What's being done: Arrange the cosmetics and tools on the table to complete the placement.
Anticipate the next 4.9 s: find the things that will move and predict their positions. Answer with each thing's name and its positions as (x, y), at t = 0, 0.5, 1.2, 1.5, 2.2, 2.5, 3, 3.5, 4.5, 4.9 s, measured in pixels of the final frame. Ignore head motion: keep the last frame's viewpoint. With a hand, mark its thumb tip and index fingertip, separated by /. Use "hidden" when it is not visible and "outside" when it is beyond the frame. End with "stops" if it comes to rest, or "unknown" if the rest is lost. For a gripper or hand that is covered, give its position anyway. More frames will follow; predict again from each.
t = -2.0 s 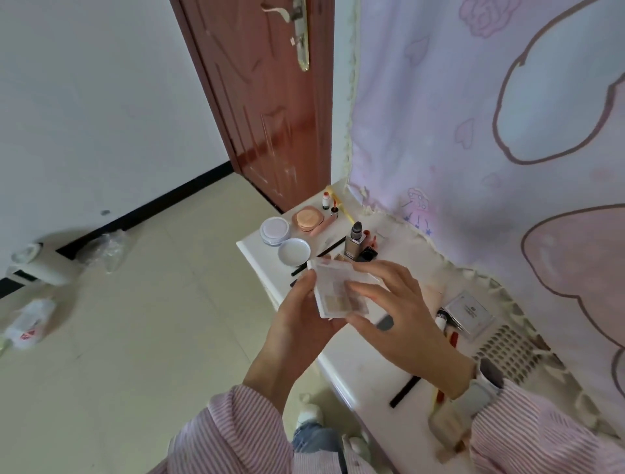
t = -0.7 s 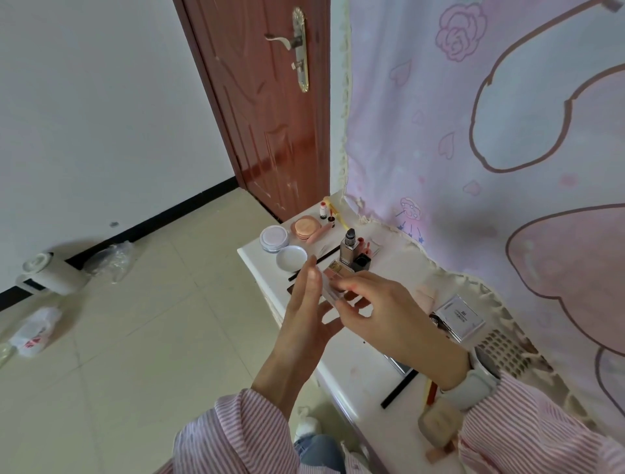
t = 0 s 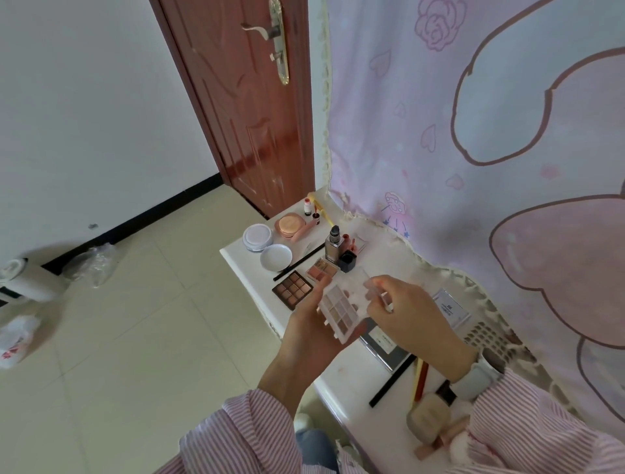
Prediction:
white eyeshadow palette with clear lid: (340, 312) (380, 269) (389, 254) stops
rectangular mirrored powder compact: (386, 346) (386, 346) (386, 346) (386, 346) (368, 334) (373, 327) (359, 325) (351, 334) (351, 337) (353, 343)
left hand: (334, 282)/(348, 277) (378, 264)/(368, 265) (393, 250)/(377, 251) (382, 263)/(379, 255) (341, 342)/(342, 328) (341, 345)/(341, 331) (342, 331)/(345, 324) (332, 306)/(346, 322) (341, 309)/(349, 329) (342, 308)/(351, 328)
right hand: (367, 293)/(358, 279) (416, 243)/(413, 242) (423, 252)/(414, 232) (416, 278)/(408, 267) (379, 366)/(379, 329) (383, 350)/(380, 324) (376, 316)/(378, 292) (357, 336)/(347, 318) (356, 346)/(347, 334) (356, 347)/(347, 335)

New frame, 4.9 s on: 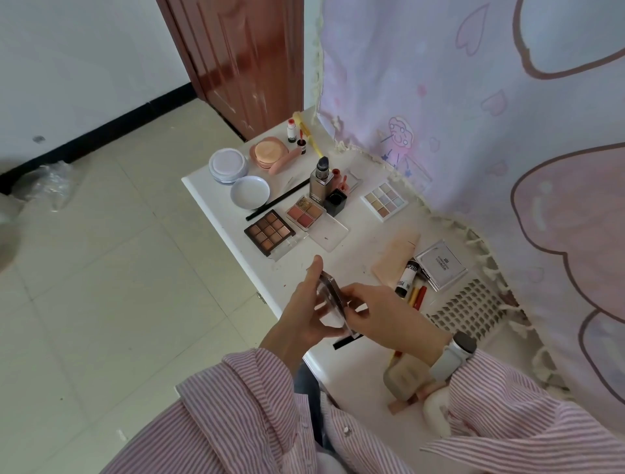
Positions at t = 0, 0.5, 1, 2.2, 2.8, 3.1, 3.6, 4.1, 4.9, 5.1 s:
rectangular mirrored powder compact: (334, 301) (338, 293) (317, 285) (325, 278) (329, 269) stops
peach cosmetic tube: (394, 260) (394, 260) (394, 260) (388, 256) (387, 248) (381, 240) (393, 236) (429, 229) (417, 216) (418, 214)
peach oval tube cap: (380, 278) hidden hidden hidden (356, 270) (342, 262) (355, 265) (364, 270) (385, 226) (388, 228)
left hand: (324, 259)/(333, 280) (304, 270)/(327, 285) (306, 291)/(296, 278) (314, 276)/(312, 257) (379, 283)/(356, 245) (351, 254)/(346, 256) (369, 263)/(364, 256) (362, 250)/(359, 244) (390, 220)/(386, 217) (388, 220)/(384, 217)
right hand: (337, 305)/(328, 290) (357, 279)/(353, 272) (336, 266)/(336, 270) (404, 249)/(393, 243) (379, 242)/(377, 244) (365, 247)/(365, 241) (380, 242)/(379, 235) (420, 233)/(417, 236) (403, 232)/(397, 226) (393, 228)/(395, 227)

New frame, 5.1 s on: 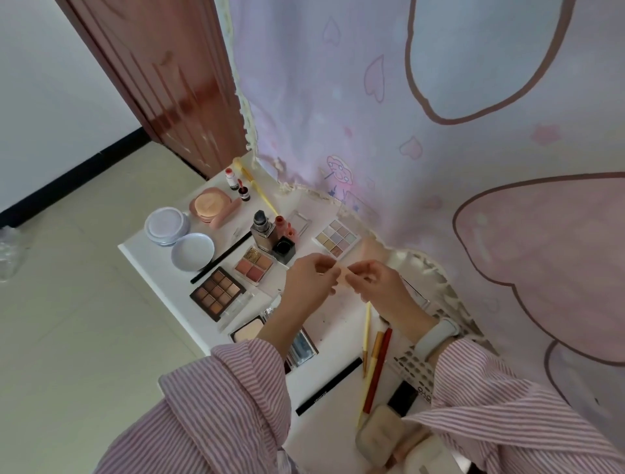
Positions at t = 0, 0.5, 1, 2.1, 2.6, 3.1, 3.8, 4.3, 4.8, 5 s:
white lip tint bottle: (304, 285) (304, 285) (304, 290) (305, 311) (302, 306) (305, 307) (238, 271) (234, 267) (227, 273) (233, 271)
black lip tint applicator cap: (308, 277) (308, 277) (305, 270) (315, 312) (317, 305) (335, 300) (324, 236) (308, 232) (305, 240) (304, 241)
left hand: (336, 266)/(334, 262) (303, 276)/(303, 268) (282, 297)/(287, 288) (297, 309)/(301, 312) (281, 306)/(294, 316) (285, 301)/(297, 318) (237, 281)/(254, 273) (237, 275)/(243, 266) (229, 281)/(233, 271) (235, 280)/(239, 269)
right hand: (344, 273)/(346, 271) (342, 266)/(350, 262) (327, 285)/(306, 272) (317, 277)/(316, 301) (311, 302)/(299, 285) (328, 296)/(316, 285) (321, 233)/(322, 226) (307, 237)/(306, 227) (305, 241)/(307, 233) (311, 243)/(316, 225)

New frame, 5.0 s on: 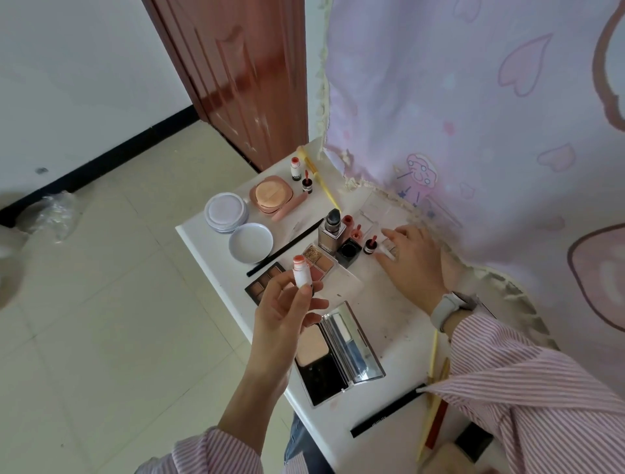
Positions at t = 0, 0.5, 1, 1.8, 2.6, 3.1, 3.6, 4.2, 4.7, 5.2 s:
white lip tint bottle: (303, 274) (370, 270) (381, 252) stops
black eyebrow pencil: (389, 409) (389, 409) (389, 409) (383, 417) outside outside outside (415, 332) (421, 329) (421, 329)
black pencil cap: hidden hidden hidden hidden hidden hidden (462, 399) (464, 327) (424, 313) (416, 312)
left hand: (307, 285)/(311, 273) (364, 283)/(362, 272) (255, 312)/(239, 287) (266, 341)/(249, 314) outside outside (368, 457)/(379, 440) (413, 336)/(388, 313) (417, 364)/(410, 340) (410, 382)/(411, 377)
right hand: (377, 248)/(383, 229) (366, 272)/(365, 260) (380, 250)/(382, 246) (403, 405)/(399, 390) outside outside (470, 403)/(453, 393) (466, 329)/(462, 324) (423, 328)/(433, 321) (446, 344)/(436, 336)

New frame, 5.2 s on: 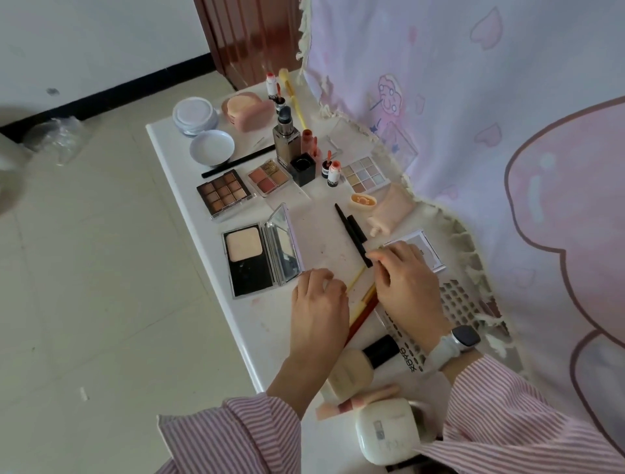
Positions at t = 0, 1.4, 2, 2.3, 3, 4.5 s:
cream-handled makeup brush: (357, 279) (336, 266) (304, 283) stops
slim yellow makeup brush: (360, 306) (360, 306) (327, 248) (325, 243) (322, 255) (322, 255)
red eyeliner pen: (362, 316) (362, 316) (362, 316) (362, 316) (348, 329) (343, 308)
left hand: (338, 301)/(339, 295) (302, 331)/(302, 311) (298, 331)/(301, 313) (299, 331)/(300, 313) (300, 332)/(301, 314) (248, 339)/(254, 321)
right hand: (377, 265)/(370, 257) (352, 317)/(348, 313) (339, 256)/(337, 241) (334, 251)/(338, 235) (362, 314)/(360, 310) (375, 313)/(373, 301)

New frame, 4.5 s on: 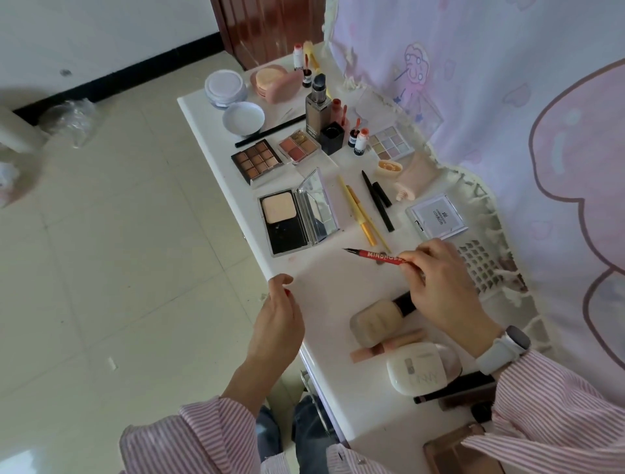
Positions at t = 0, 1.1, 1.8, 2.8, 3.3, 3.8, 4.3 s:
red eyeliner pen: (379, 257) (327, 258) (307, 256) stops
red eyeliner cap: (288, 292) hidden (313, 265) stops
square silver compact: (436, 219) (436, 219) (436, 210) (374, 266) (369, 246) (378, 264) (388, 258)
left hand: (288, 291)/(292, 276) (319, 264)/(318, 265) (312, 260)/(307, 248) (358, 250)/(373, 239) (350, 224)/(351, 209) (353, 217)/(394, 251) (381, 216)/(407, 251)
right hand: (402, 268)/(401, 258) (350, 251)/(348, 249) (419, 219)/(445, 171) (372, 244)/(355, 239) (380, 245)/(363, 260) (377, 272)/(358, 244) (397, 276)/(387, 249)

